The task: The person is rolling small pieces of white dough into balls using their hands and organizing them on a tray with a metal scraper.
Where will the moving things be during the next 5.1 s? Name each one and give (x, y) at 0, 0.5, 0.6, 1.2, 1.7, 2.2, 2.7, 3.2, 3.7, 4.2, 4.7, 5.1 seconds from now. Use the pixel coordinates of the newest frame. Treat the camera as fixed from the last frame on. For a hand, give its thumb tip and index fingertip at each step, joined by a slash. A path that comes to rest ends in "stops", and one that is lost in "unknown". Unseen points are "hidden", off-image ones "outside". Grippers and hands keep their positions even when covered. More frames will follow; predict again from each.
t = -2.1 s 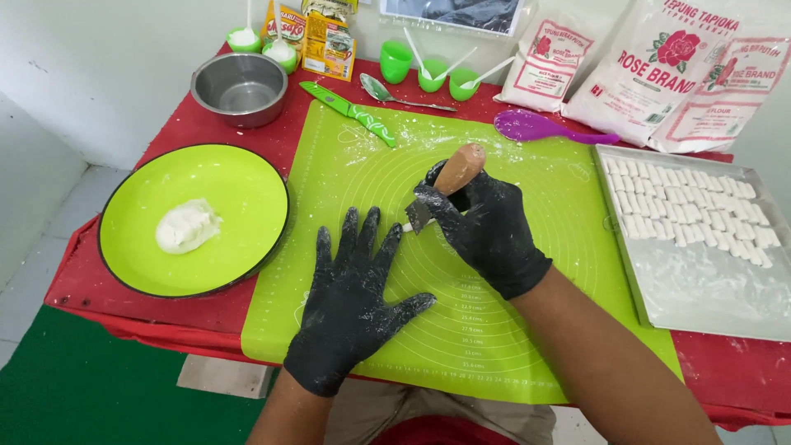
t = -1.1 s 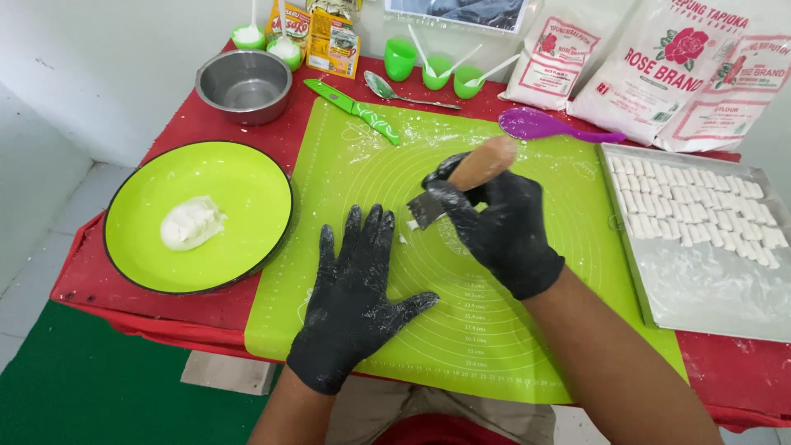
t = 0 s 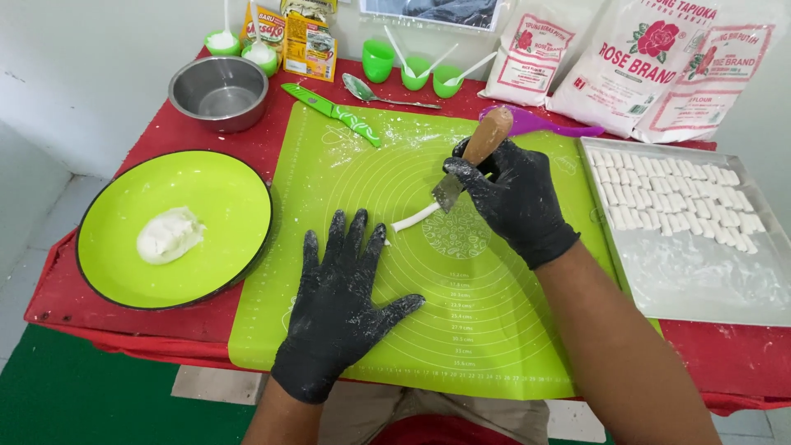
metal scraper with wooden handle: (470, 159) (462, 165) (462, 165) (440, 165) (439, 171) (433, 173) (432, 173) (432, 173) (430, 174) (430, 174) (416, 174) (419, 175)
right hand: (454, 167)/(461, 154) (449, 174)/(452, 158) (449, 172)/(452, 157) (424, 168)/(435, 173) (426, 177)/(433, 165) (419, 182)/(425, 171) (417, 181)/(429, 175) (417, 180)/(430, 173) (416, 183)/(428, 177) (416, 182)/(430, 177) (400, 182)/(405, 140) (404, 182)/(413, 139)

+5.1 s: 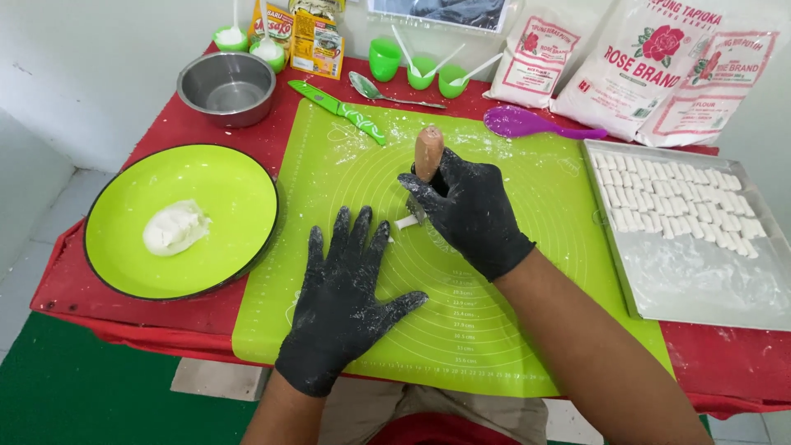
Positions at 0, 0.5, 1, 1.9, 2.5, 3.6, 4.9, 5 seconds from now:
metal scraper with wooden handle: (424, 173) (424, 173) (433, 169) (508, 159) (502, 162) (493, 171) (537, 106) (568, 131)
short white dough piece: hidden hidden hidden (447, 201) (445, 199) (440, 203) (457, 97) (482, 111)
left hand: (421, 294)/(385, 228) (422, 295)/(385, 229) (421, 295)/(384, 228) (437, 187)/(428, 162) (422, 197)/(427, 179) (409, 210)/(423, 183) (499, 110)/(512, 125) (510, 127)/(521, 141)
right hand: (409, 180)/(419, 138) (407, 181)/(422, 176) (417, 168)/(428, 166) (503, 148)/(510, 150) (494, 151)/(500, 156) (488, 165)/(492, 167) (570, 132)/(555, 116) (600, 146)/(583, 126)

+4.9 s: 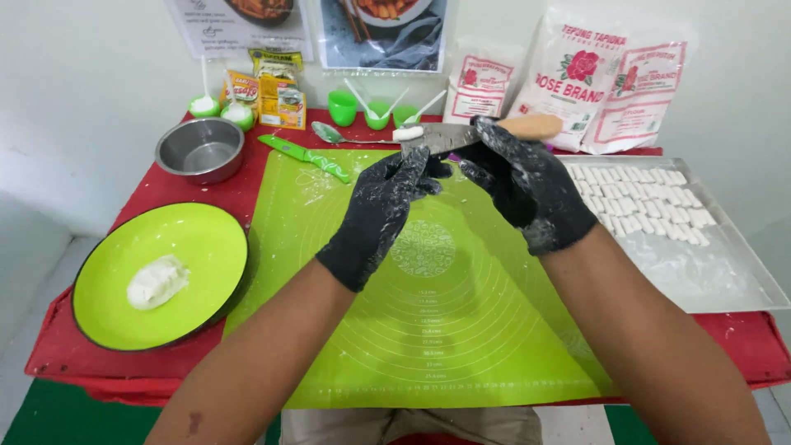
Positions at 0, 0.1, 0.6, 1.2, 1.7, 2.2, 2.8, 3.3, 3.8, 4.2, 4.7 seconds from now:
metal scraper with wooden handle: (480, 133) (507, 153) (634, 238) outside (763, 267) (746, 263) (734, 263) (744, 268) (754, 278) outside (757, 213)
short white dough piece: (408, 133) (428, 144) (592, 189) (787, 233) (742, 237) (722, 234) (710, 236) (716, 240) stops
left hand: (428, 145)/(444, 155) (443, 157)/(458, 168) (589, 205)/(584, 222) (573, 210)/(574, 215) (471, 208)/(480, 209) (441, 220)/(451, 224) (442, 224)/(453, 229) (446, 226)/(456, 234) (443, 229)/(454, 233) (437, 234)/(449, 240) (434, 238)/(445, 242)
right hand: (511, 153)/(497, 140) (536, 162)/(520, 147) (631, 262)/(644, 225) (781, 285)/(781, 247) (757, 276)/(736, 245) (744, 278)/(723, 245) (730, 284)/(713, 250) (743, 290)/(718, 253) (746, 285)/(718, 265) outside (717, 234)/(751, 212)

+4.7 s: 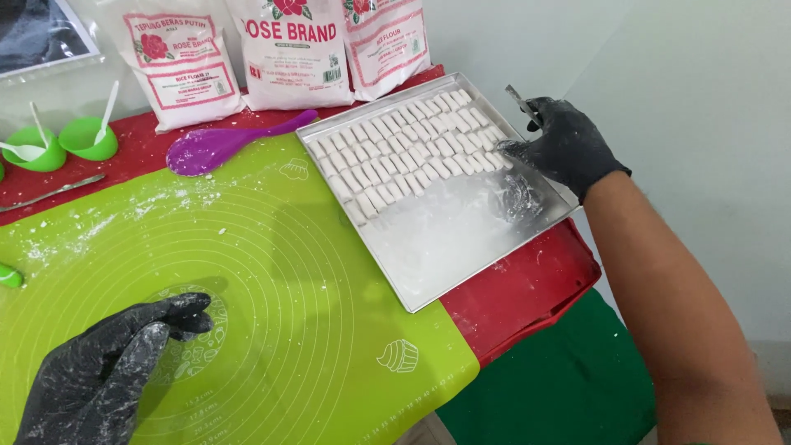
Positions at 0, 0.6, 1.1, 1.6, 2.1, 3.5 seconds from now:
metal scraper with wooden handle: (529, 111) (539, 131) (531, 132) (552, 115) (294, 249) (158, 292)
left hand: (158, 329)/(193, 315) (156, 333)/(194, 314) (158, 330)/(194, 317) (147, 326)/(180, 307) outside outside/(53, 428)
right hand: (505, 146)/(526, 110) (521, 164)/(522, 122) (513, 163)/(517, 125) (530, 153)/(536, 116) (326, 250)/(275, 233) (169, 300)/(126, 295)

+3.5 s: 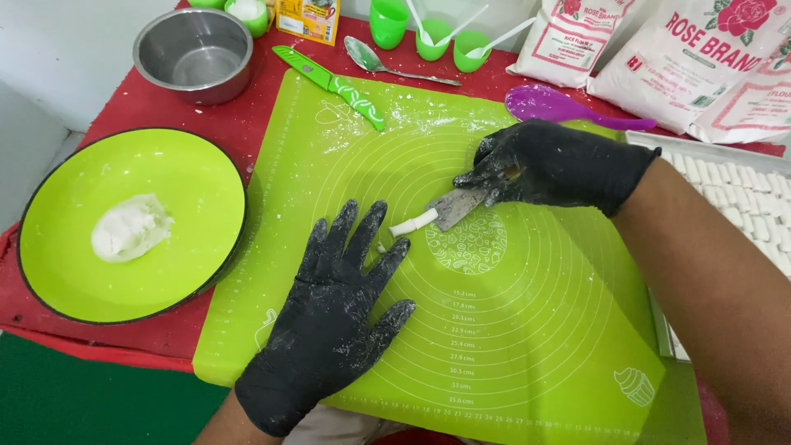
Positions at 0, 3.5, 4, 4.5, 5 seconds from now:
metal scraper with wooden handle: (482, 193) outside outside (741, 263) (495, 203)
short white dough piece: (425, 219) outside outside hidden hidden
right hand: (488, 204)/(456, 180) outside outside (769, 286)/(743, 227) (519, 214)/(483, 193)

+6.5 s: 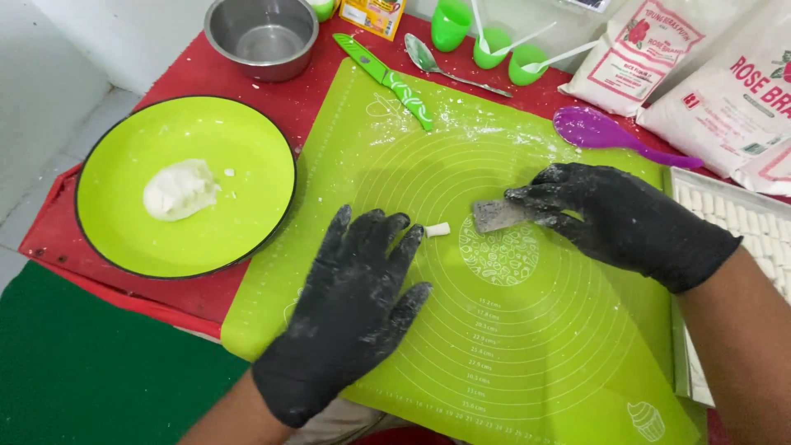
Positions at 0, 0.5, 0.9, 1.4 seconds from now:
metal scraper with wooden handle: (524, 209) (499, 215) (508, 203) (491, 216)
right hand: (544, 222)/(514, 195) (514, 223)/(486, 207) (525, 209)/(494, 197) (506, 224)/(476, 205)

